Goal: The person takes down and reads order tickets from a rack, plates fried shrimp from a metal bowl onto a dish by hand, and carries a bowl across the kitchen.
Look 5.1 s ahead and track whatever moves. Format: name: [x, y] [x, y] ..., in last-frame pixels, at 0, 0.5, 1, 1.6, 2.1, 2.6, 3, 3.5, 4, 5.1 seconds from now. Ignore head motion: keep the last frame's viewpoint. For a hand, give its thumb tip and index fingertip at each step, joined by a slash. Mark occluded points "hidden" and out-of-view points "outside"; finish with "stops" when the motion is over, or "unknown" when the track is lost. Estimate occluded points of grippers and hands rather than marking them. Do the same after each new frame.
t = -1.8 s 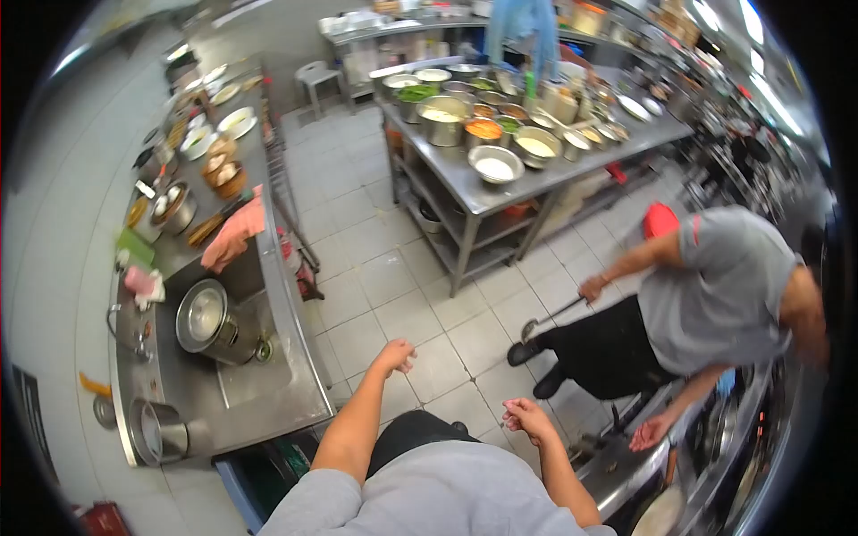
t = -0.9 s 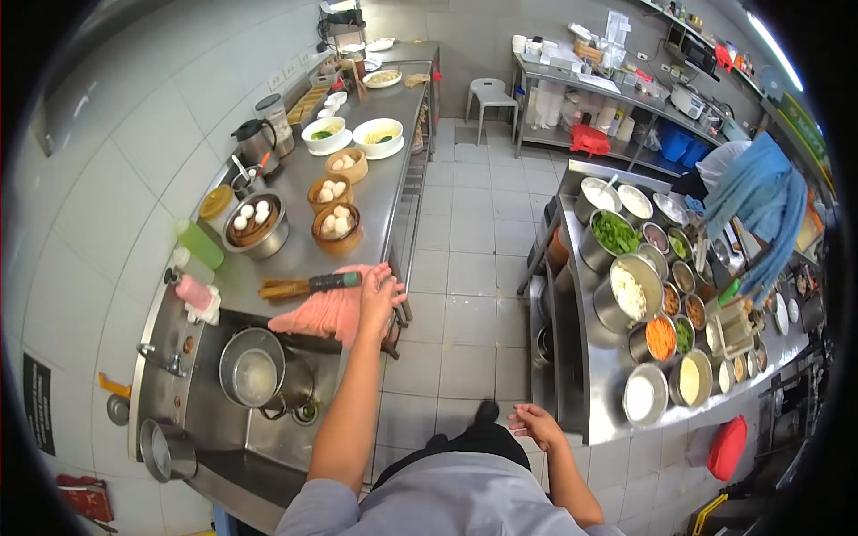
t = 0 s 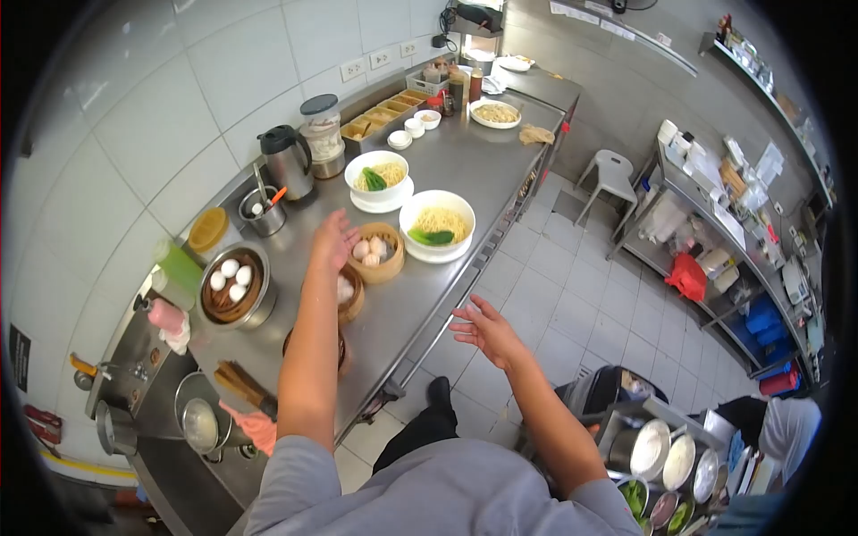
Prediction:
light bamboo steamer of dumplings: [374, 252] [374, 250] [399, 259] [449, 178] [486, 158] [483, 163] [484, 161] [488, 153] [528, 125] [566, 117]
brown bamboo steamer of dumplings: [346, 292] [346, 292] [346, 292] [346, 292] [346, 292] [346, 292] [341, 293] [410, 203] [505, 145] [562, 124]
dark bamboo steamer of dumplings: [335, 352] [335, 352] [335, 352] [335, 352] [335, 352] [309, 352] [294, 321] [340, 182] [474, 117] [552, 103]
left hand: [340, 206]/[342, 208] [374, 215]/[374, 220] [396, 225]/[394, 229] [428, 157]/[419, 165] [352, 246]/[349, 253] [320, 290]/[310, 309] [321, 292]/[307, 298] [394, 173]/[381, 176] [497, 124]/[488, 122] [635, 182]/[633, 185]
right hand: [469, 306]/[472, 296] [446, 218]/[451, 225] [465, 202]/[462, 201] [481, 151]/[467, 159] [492, 139]/[482, 147] [494, 142]/[488, 150] [516, 140]/[510, 147] [496, 144]/[489, 138] [530, 125]/[522, 121] [639, 226]/[637, 231]

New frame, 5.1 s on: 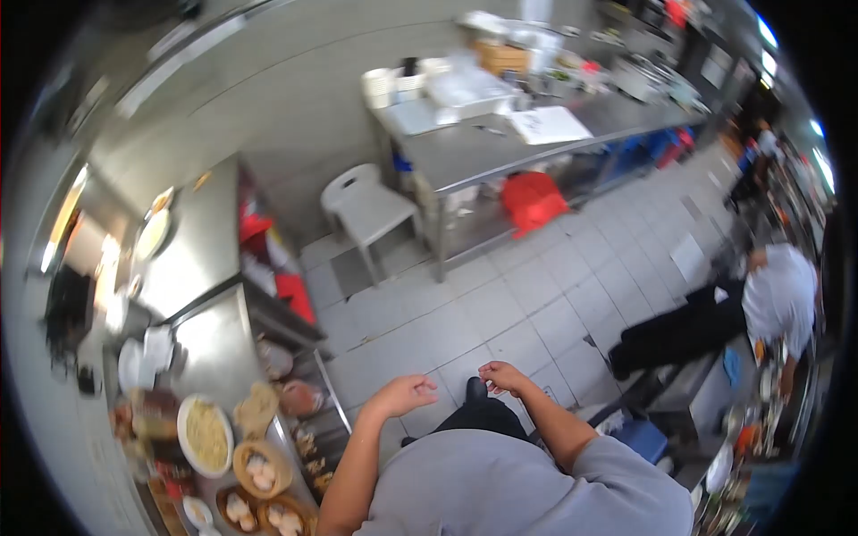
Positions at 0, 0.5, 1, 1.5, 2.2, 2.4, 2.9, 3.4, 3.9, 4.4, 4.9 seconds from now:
left hand: [435, 397]/[432, 386] [509, 315]/[504, 317] [586, 260]/[581, 261] [610, 210]/[607, 212] [653, 195]/[649, 196] [663, 195]/[660, 196] [692, 198]/[690, 197] [723, 215]/[720, 216] [765, 228]/[763, 229] [788, 267]/[785, 272] [788, 278]/[787, 283]
right hand: [480, 371]/[479, 370] [617, 340]/[613, 342] [642, 340]/[637, 343] [654, 298]/[652, 306] [689, 260]/[686, 265] [702, 232]/[700, 236] [722, 224]/[719, 228] [748, 228]/[746, 231] [771, 242]/[770, 244] [773, 253]/[771, 257] [773, 248]/[771, 252]

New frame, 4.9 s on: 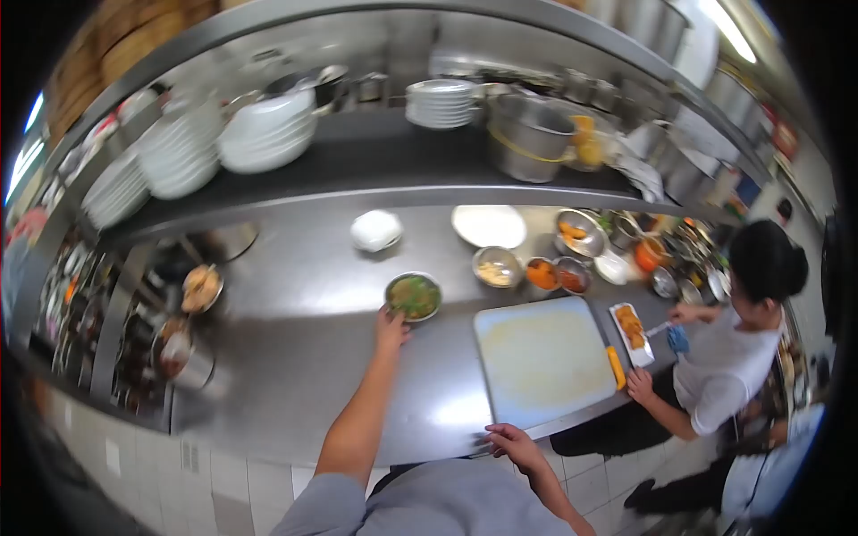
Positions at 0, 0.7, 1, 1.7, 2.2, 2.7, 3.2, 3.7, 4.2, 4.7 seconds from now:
left hand: [402, 309]/[390, 302] [440, 388]/[444, 382] [451, 396]/[453, 389] [453, 392]/[454, 386] [451, 394]/[451, 390] [455, 386]/[454, 382] stops
right hand: [491, 433]/[486, 428] [480, 450]/[475, 444] [527, 467]/[521, 460] [562, 516]/[560, 517] [533, 499]/[533, 498] [541, 506]/[540, 508] [541, 511]/[540, 511] [535, 513]/[535, 513] stops

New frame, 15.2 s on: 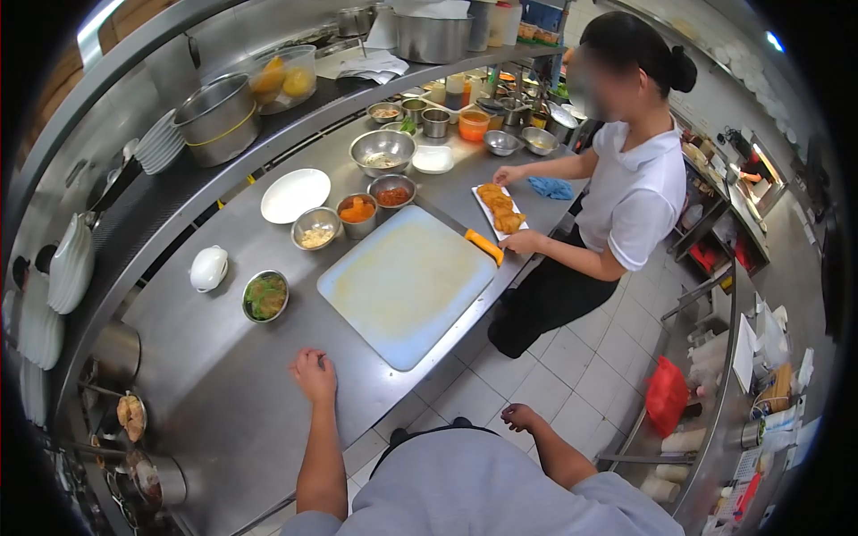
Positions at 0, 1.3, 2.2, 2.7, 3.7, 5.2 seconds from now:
metal mixing bowl for fried shrimp: [382, 151] [382, 151] [386, 151] [387, 160] [393, 151] [394, 128]
left hand: [323, 358]/[321, 354] [502, 261]/[500, 262] [368, 156]/[357, 164] [356, 155]/[348, 156] [369, 141]/[363, 135] [433, 153]/[433, 161]
right hand: [500, 413]/[502, 412] [589, 384]/[586, 387] [579, 317]/[578, 318] [582, 317]/[581, 318] [569, 303]/[570, 305] [567, 227]/[570, 222]

